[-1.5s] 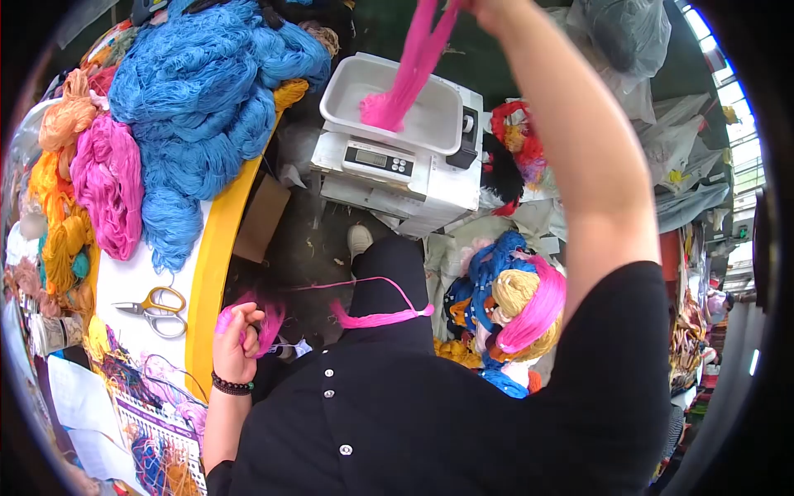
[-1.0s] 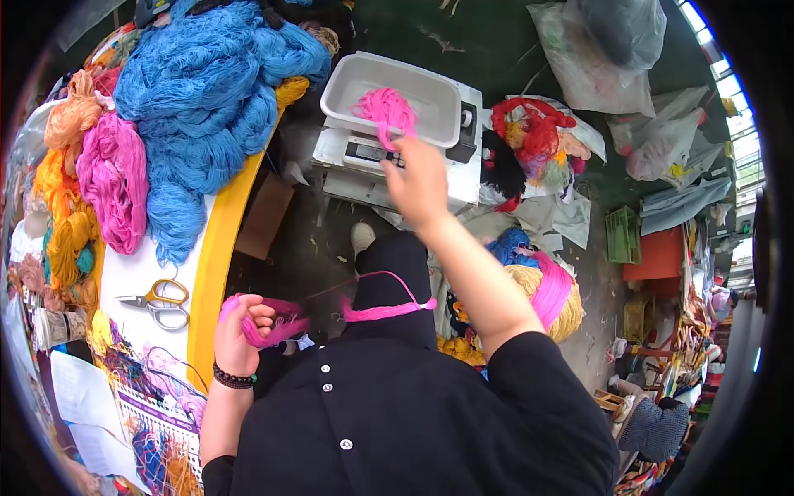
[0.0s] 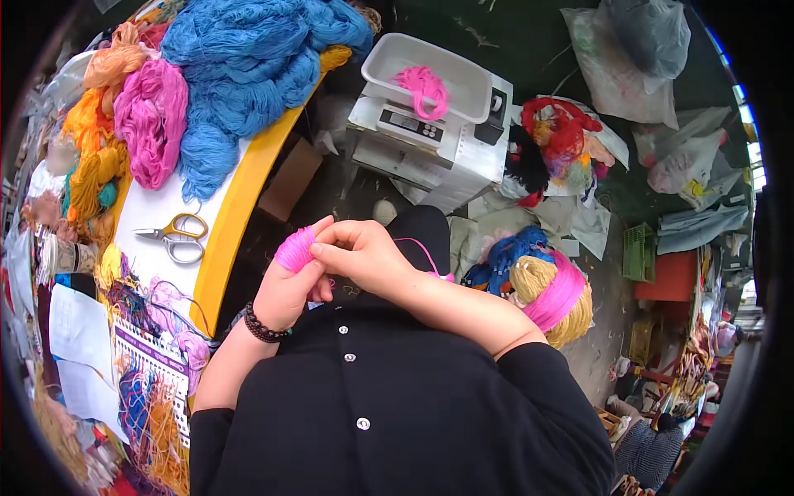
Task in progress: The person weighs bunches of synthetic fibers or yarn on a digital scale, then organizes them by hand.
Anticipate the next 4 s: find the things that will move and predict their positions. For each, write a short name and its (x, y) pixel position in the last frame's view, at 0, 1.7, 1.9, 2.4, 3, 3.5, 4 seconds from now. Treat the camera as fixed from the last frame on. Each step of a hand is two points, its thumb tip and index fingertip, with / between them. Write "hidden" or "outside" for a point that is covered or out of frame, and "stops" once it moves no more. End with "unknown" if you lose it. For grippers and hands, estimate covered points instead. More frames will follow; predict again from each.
pink yarn hank: (295, 250) (282, 276) (286, 275) (289, 278) (289, 276) (279, 237) (284, 234)
small white label: hidden hidden hidden hidden hidden (358, 149) (298, 186)
left hand: (321, 260)/(328, 225) (255, 265)/(264, 263) (256, 264)/(264, 263) (260, 266)/(268, 265) (260, 267)/(267, 266) (282, 232)/(295, 222) (300, 234)/(310, 209)
right hand: (316, 248)/(313, 259) outside (438, 103)/(436, 100) (479, 151)/(481, 145) (470, 153)/(467, 154) (365, 188)/(366, 151) (305, 229)/(308, 185)

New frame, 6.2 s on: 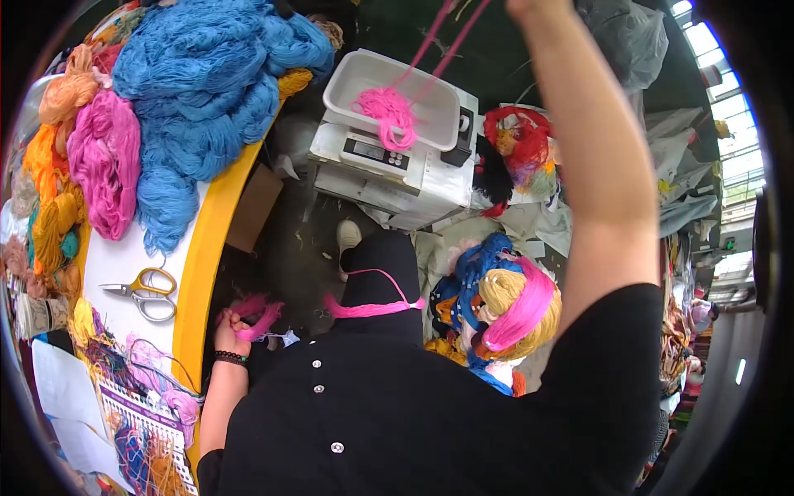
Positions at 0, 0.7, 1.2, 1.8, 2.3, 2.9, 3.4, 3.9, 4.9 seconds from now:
pink yarn bunch: (387, 114) (387, 114) (381, 111) (384, 114) (336, 217) (292, 331) (285, 375) (287, 381) (284, 396)
pink yarn hank: (253, 317) (255, 317) (254, 319) (251, 319) (220, 339) (211, 370) (235, 385) stops
small white label: hidden (440, 118) (406, 111) (392, 98) (232, 317) (262, 336) (234, 440) (288, 430) (282, 440)
left hand: (225, 308)/(228, 310) (229, 307)/(230, 310) (226, 309)/(230, 311) (227, 303)/(232, 305) (239, 340)/(245, 308) (184, 377)/(190, 345) (275, 388)/(284, 391) (269, 371)/(285, 377) (268, 373)/(284, 390)
right hand: outside (429, 158)/(444, 119) (406, 161)/(406, 117) (390, 144)/(398, 97) (259, 324)/(254, 263) (301, 333)/(293, 246) (293, 400)/(251, 341) (295, 371)/(289, 353) (291, 385)/(289, 382)

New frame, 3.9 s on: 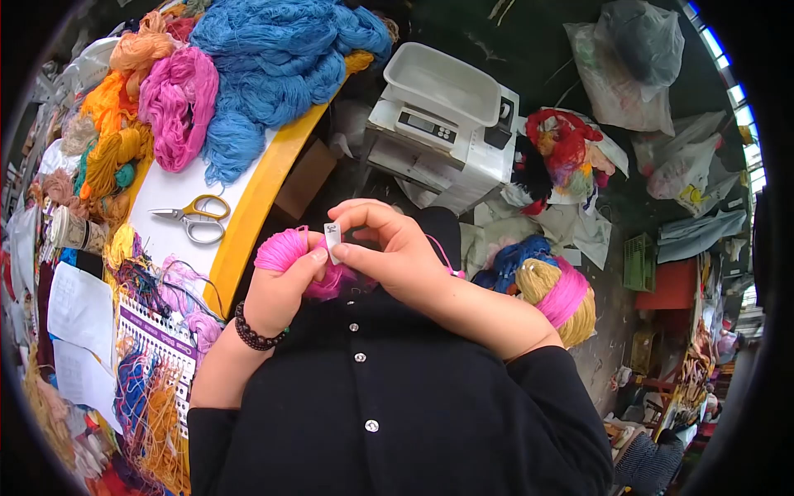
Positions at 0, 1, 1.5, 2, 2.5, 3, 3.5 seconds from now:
pink yarn bunch: (328, 275) (325, 273) (337, 271) (336, 273) (428, 255) (409, 265) (426, 265)
pink yarn hank: (282, 250) (284, 252) (279, 247) (279, 255) (254, 245) (301, 262) (292, 233)
small white label: (334, 241) (327, 251) (335, 248) (332, 256) (396, 243) (452, 265) (455, 266)
left hand: (317, 245)/(330, 257) (315, 248)/(326, 268) (321, 250)/(322, 264) (325, 257)/(324, 263) (259, 239)/(270, 237) (285, 232)/(305, 230) (283, 221)/(328, 210)
right hand: (342, 249)/(340, 231) (337, 251)/(336, 244) (343, 248)/(341, 243) (339, 253)/(337, 252) (543, 217)/(540, 209) (485, 239)/(490, 232) (310, 262)/(305, 258)

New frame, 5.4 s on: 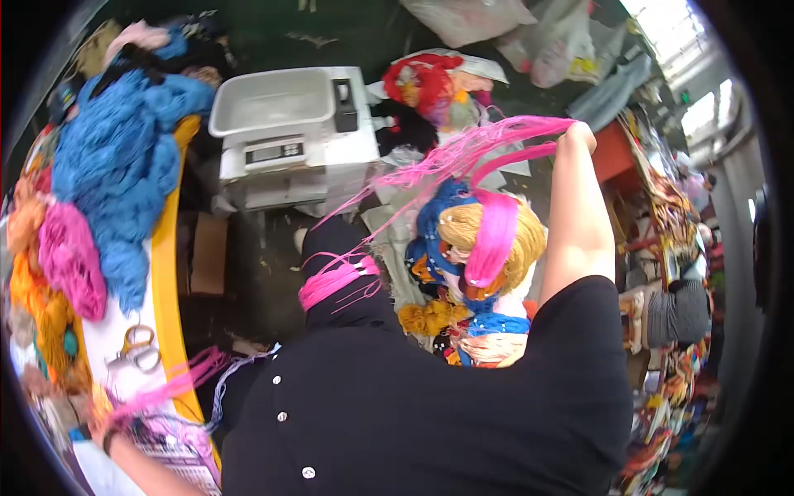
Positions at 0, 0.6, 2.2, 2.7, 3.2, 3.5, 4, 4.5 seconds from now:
pink yarn hank: (161, 391) (203, 372) hidden (234, 352) (224, 343) (204, 316) (215, 316) (215, 326)
pink yarn bunch: (490, 143) (530, 111) hidden (266, 98) (269, 114) stops
left hand: (88, 397)/(83, 389) (126, 302)/(139, 273) unknown
right hand: (575, 122)/(570, 124) (610, 9)/(609, 11) unknown

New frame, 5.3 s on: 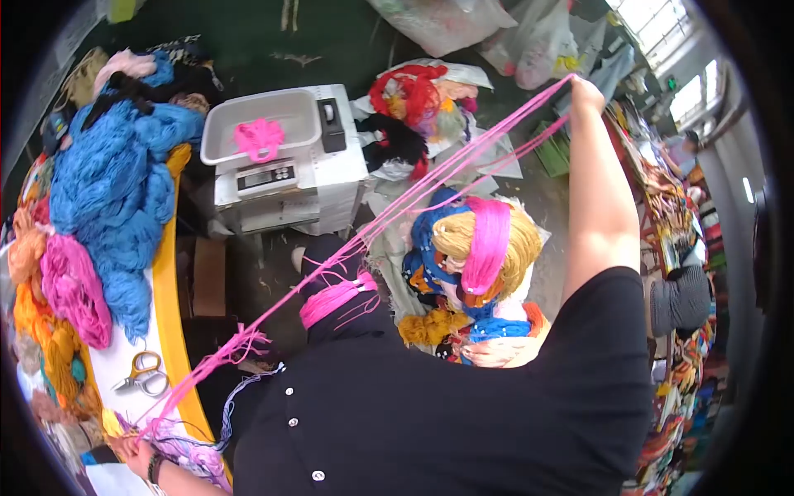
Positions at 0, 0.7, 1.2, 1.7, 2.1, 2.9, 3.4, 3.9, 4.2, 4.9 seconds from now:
pink yarn hank: (186, 387) (195, 403) (208, 382) (222, 361) (220, 359) (230, 363) (228, 359) (225, 360) (206, 370) (189, 388)
pink yarn bunch: (258, 139) (258, 139) (258, 139) (258, 139) (258, 139) (258, 139) (258, 139) (253, 139) (248, 149) (219, 321)
small white label: hidden hidden hidden hidden hidden hidden hidden (248, 126) (201, 142) (161, 302)
left hand: (115, 442)/(106, 433) (103, 394)/(94, 370) unknown
right hand: (571, 76)/(570, 81) (524, 48)/(528, 53) unknown

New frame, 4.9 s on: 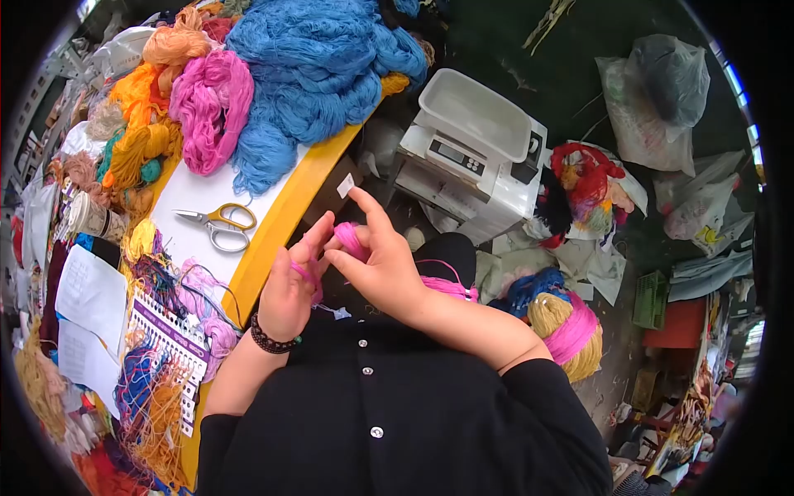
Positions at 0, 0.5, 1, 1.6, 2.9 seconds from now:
pink yarn hank: (308, 278) (292, 272) (289, 272) (283, 273) (314, 277)
pink yarn bunch: (349, 239) (340, 272) (350, 260) (356, 270) (356, 298)
small white label: (346, 185) (333, 208) (344, 210) (353, 209) (368, 270)
left hand: (275, 241)/(329, 216) (307, 260)/(325, 221) (311, 263)/(316, 221) (306, 267)/(305, 225) (349, 278)/(363, 286)
right hand: (334, 256)/(353, 194) (331, 279)/(343, 215) (339, 276)/(351, 218) (353, 260)/(359, 211) (378, 288)/(377, 270)

